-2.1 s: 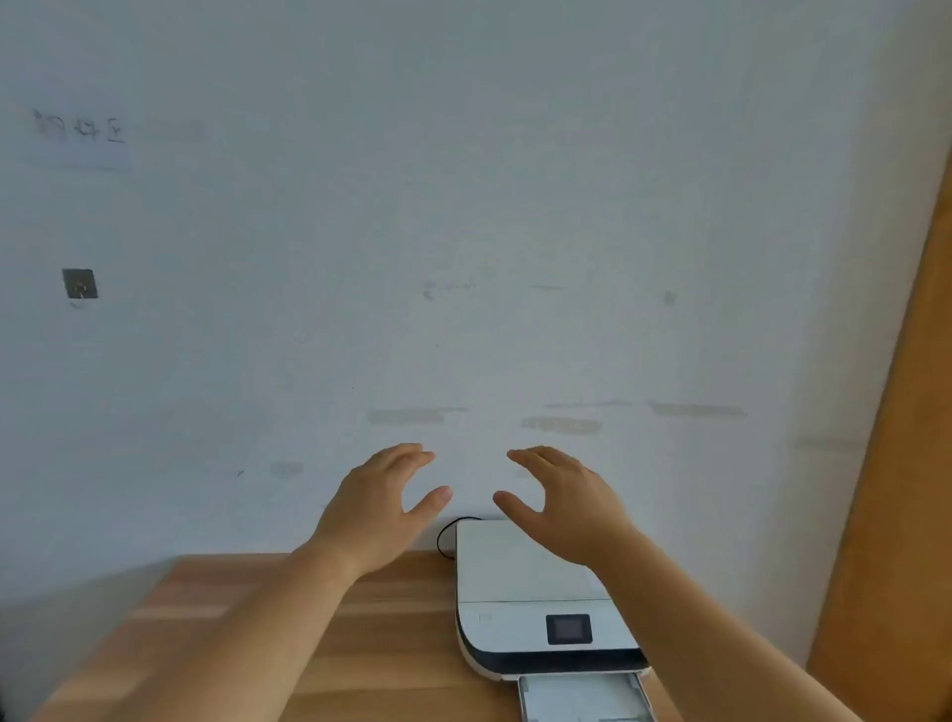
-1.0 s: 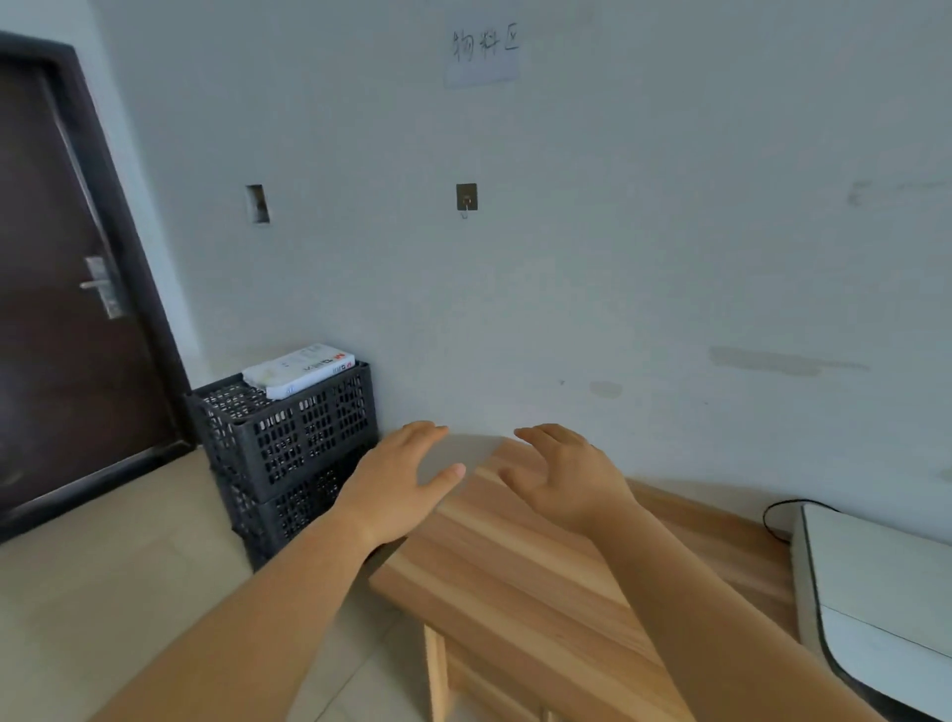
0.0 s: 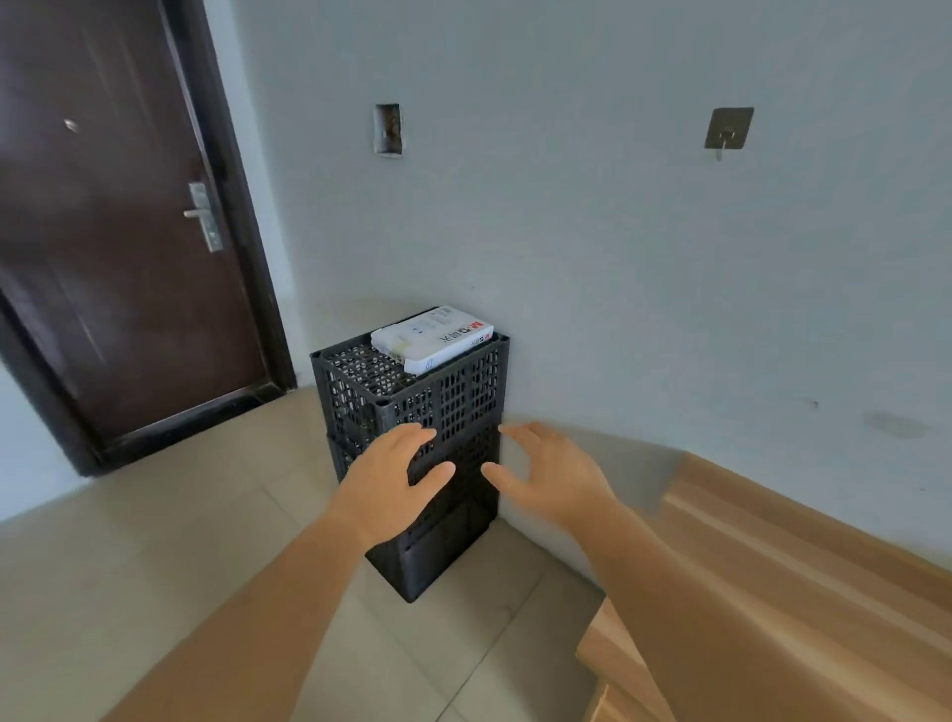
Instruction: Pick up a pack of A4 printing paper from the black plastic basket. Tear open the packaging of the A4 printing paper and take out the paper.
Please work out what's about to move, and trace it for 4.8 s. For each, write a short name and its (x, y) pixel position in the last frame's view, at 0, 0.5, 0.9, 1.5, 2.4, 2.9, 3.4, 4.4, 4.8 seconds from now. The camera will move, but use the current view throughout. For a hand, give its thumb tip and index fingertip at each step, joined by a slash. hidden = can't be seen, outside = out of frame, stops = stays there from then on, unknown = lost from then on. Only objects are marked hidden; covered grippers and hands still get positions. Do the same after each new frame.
left hand: (451, 461)/(436, 428) (295, 341)/(282, 322) (244, 301)/(242, 289) (278, 272)/(282, 265) (372, 306)/(389, 303) (389, 313)/(401, 310) (384, 318)/(396, 314) (390, 348)/(409, 334) (387, 353)/(408, 335)
right hand: (485, 461)/(500, 422) (322, 343)/(336, 321) (267, 304)/(285, 289) (300, 282)/(318, 273) (373, 306)/(397, 305) (392, 319)/(412, 320) (410, 339)/(410, 347) (368, 356)/(371, 360) (400, 363)/(421, 348)

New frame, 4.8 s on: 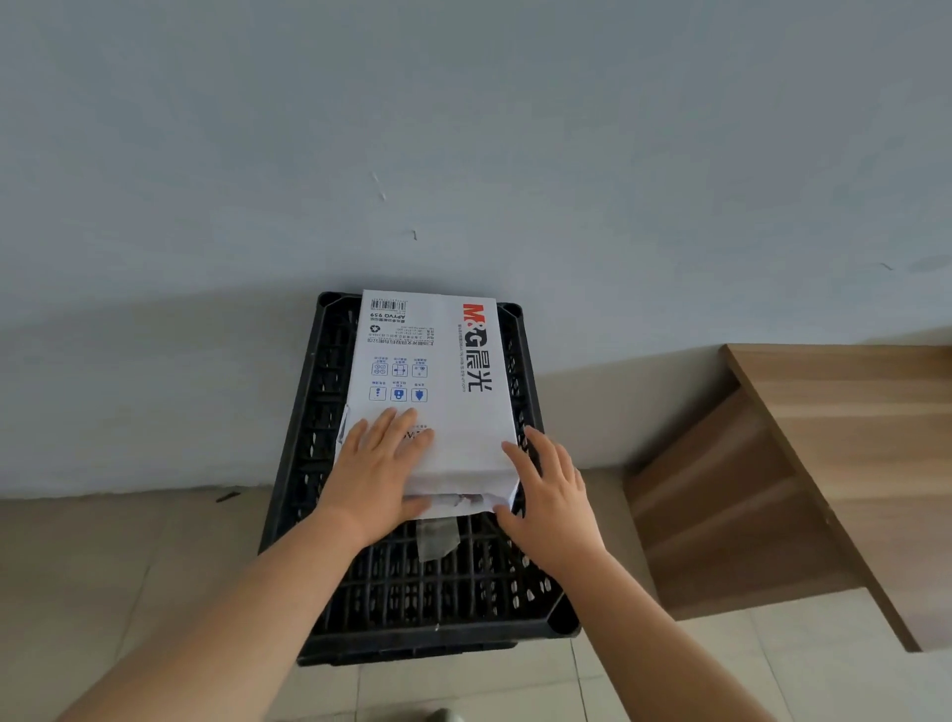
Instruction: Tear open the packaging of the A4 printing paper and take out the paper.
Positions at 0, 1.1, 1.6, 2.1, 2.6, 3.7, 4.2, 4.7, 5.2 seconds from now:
white A4 paper sheets: hidden hidden hidden (429, 471) (428, 471) (441, 514) (429, 560) (432, 607) outside
left hand: (432, 492)/(431, 422) (438, 473)/(435, 469) (428, 480)/(429, 461) (408, 473)/(405, 445) (388, 461)/(391, 464) (377, 549)/(391, 540) (375, 590)/(356, 535) (348, 623)/(363, 571) outside/(355, 714)
right hand: (496, 500)/(506, 442) (485, 485)/(500, 426) (452, 442)/(457, 394) (452, 440)/(459, 397) (454, 443)/(460, 399) (501, 488)/(514, 462) (513, 565)/(509, 543) (535, 654)/(521, 614) outside/(549, 685)

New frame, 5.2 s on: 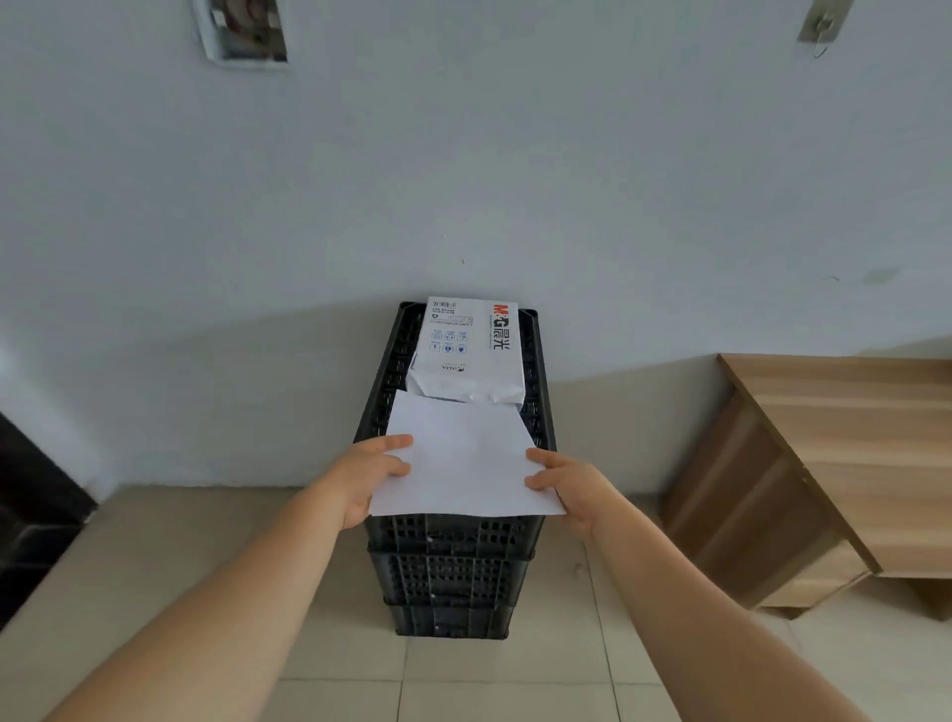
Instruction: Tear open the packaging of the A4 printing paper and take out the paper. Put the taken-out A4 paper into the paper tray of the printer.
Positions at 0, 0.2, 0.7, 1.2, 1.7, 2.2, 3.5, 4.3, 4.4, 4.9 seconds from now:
white A4 paper sheets: (463, 454) (469, 467) (592, 359) (806, 333) outside outside hidden outside outside outside
left hand: (406, 469)/(416, 441) (404, 490)/(413, 454) (502, 403)/(509, 341) (708, 354)/(727, 300) outside outside outside outside outside outside
right hand: (525, 482)/(523, 455) (540, 502)/(535, 466) (676, 425)/(677, 371) (903, 415)/(918, 369) outside outside unknown

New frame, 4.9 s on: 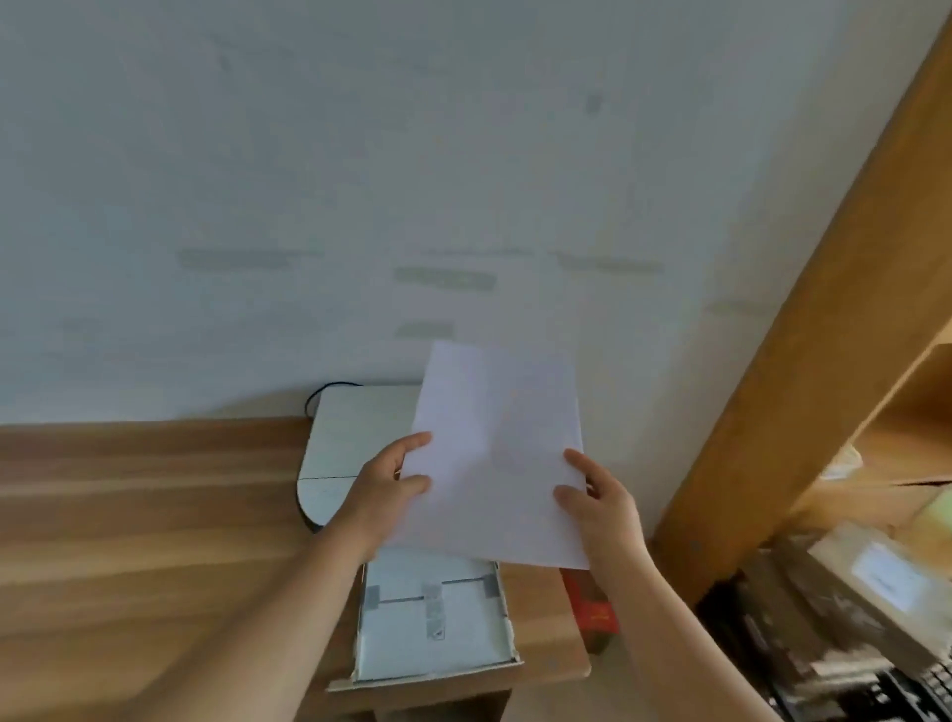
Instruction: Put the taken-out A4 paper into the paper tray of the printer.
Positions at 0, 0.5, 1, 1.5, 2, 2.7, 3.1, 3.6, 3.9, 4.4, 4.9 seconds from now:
white A4 paper sheets: (495, 454) (418, 503) (421, 579) (423, 633) (431, 657) (434, 636) (431, 600) stops
left hand: (429, 480)/(436, 433) (358, 552)/(358, 506) (358, 628)/(361, 579) (363, 680)/(367, 632) (374, 712)/(375, 670) (380, 687)/(378, 651) (374, 631)/(372, 605) (373, 607)/(373, 585) (372, 613)/(369, 590) (396, 660)/(409, 597) (399, 663)/(410, 605)
right hand: (561, 485)/(567, 451) (490, 517)/(484, 482) (488, 592)/(484, 560) (487, 646)/(484, 616) (496, 683)/(491, 650) (498, 659)/(494, 630) (487, 605)/(483, 584) (481, 583)/(476, 566) (494, 584)/(491, 573) (465, 658)/(446, 595) (469, 664)/(449, 600)

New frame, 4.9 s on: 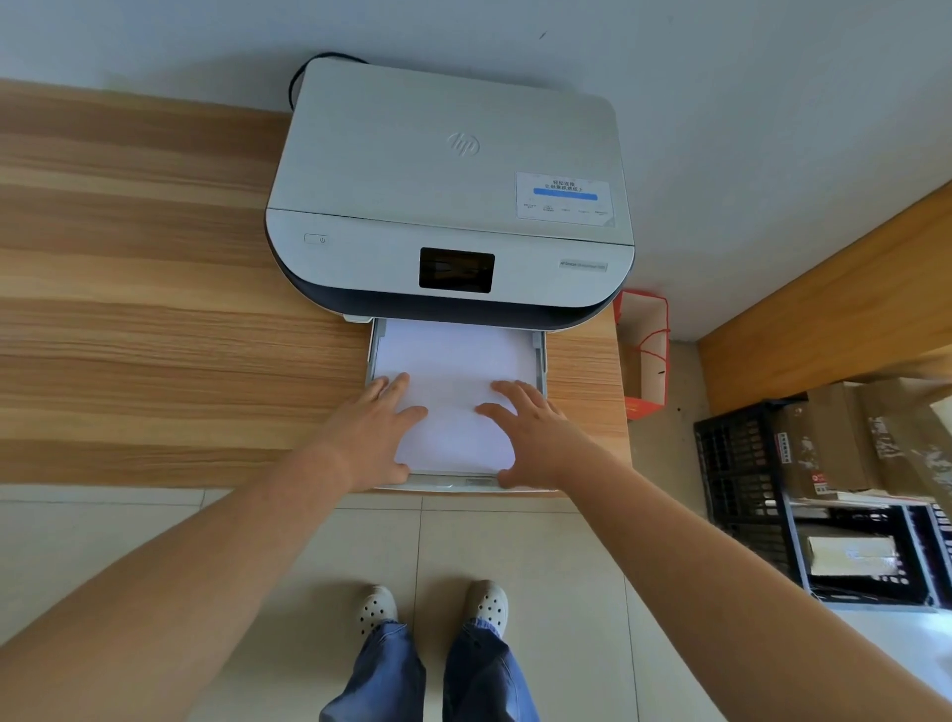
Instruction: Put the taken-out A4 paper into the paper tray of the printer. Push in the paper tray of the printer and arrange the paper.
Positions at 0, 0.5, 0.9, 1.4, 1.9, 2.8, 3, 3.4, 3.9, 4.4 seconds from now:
left hand: (411, 461)/(428, 398) (410, 464)/(426, 405) (410, 465)/(434, 396) (413, 465)/(437, 397) (371, 367)/(357, 382) (378, 369)/(371, 382) stops
right hand: (495, 475)/(479, 401) (493, 475)/(481, 396) (487, 475)/(479, 392) (481, 459)/(482, 384) (550, 374)/(554, 395) (544, 382)/(542, 390) (545, 381)/(545, 394) (546, 383)/(542, 391) stops

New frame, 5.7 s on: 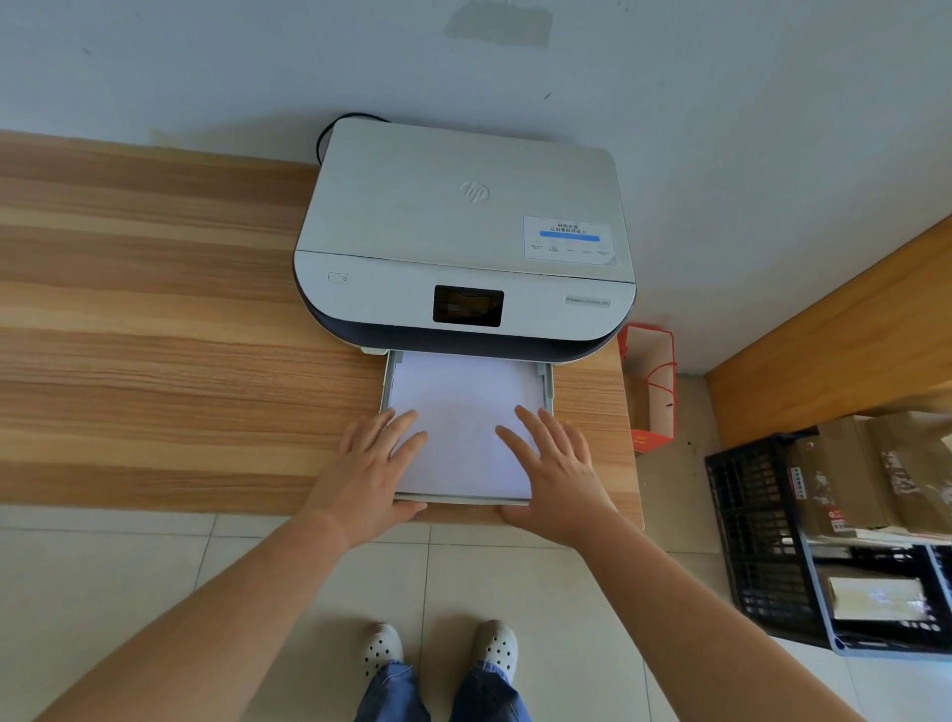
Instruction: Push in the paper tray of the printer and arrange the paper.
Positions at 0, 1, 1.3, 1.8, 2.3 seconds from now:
white A4 paper sheets: (466, 420) (469, 374) (467, 366) (469, 358) hidden
printer paper tray: (466, 429) (469, 379) (467, 370) (469, 362) (465, 356)
left hand: (419, 509)/(414, 439) (427, 400)/(428, 322) (424, 385)/(425, 307) (408, 367)/(425, 307) (410, 359)/(423, 310)
right hand: (495, 500)/(500, 421) (502, 402)/(510, 321) (503, 387)/(513, 305) (507, 373)/(512, 302) (510, 364)/(512, 306)

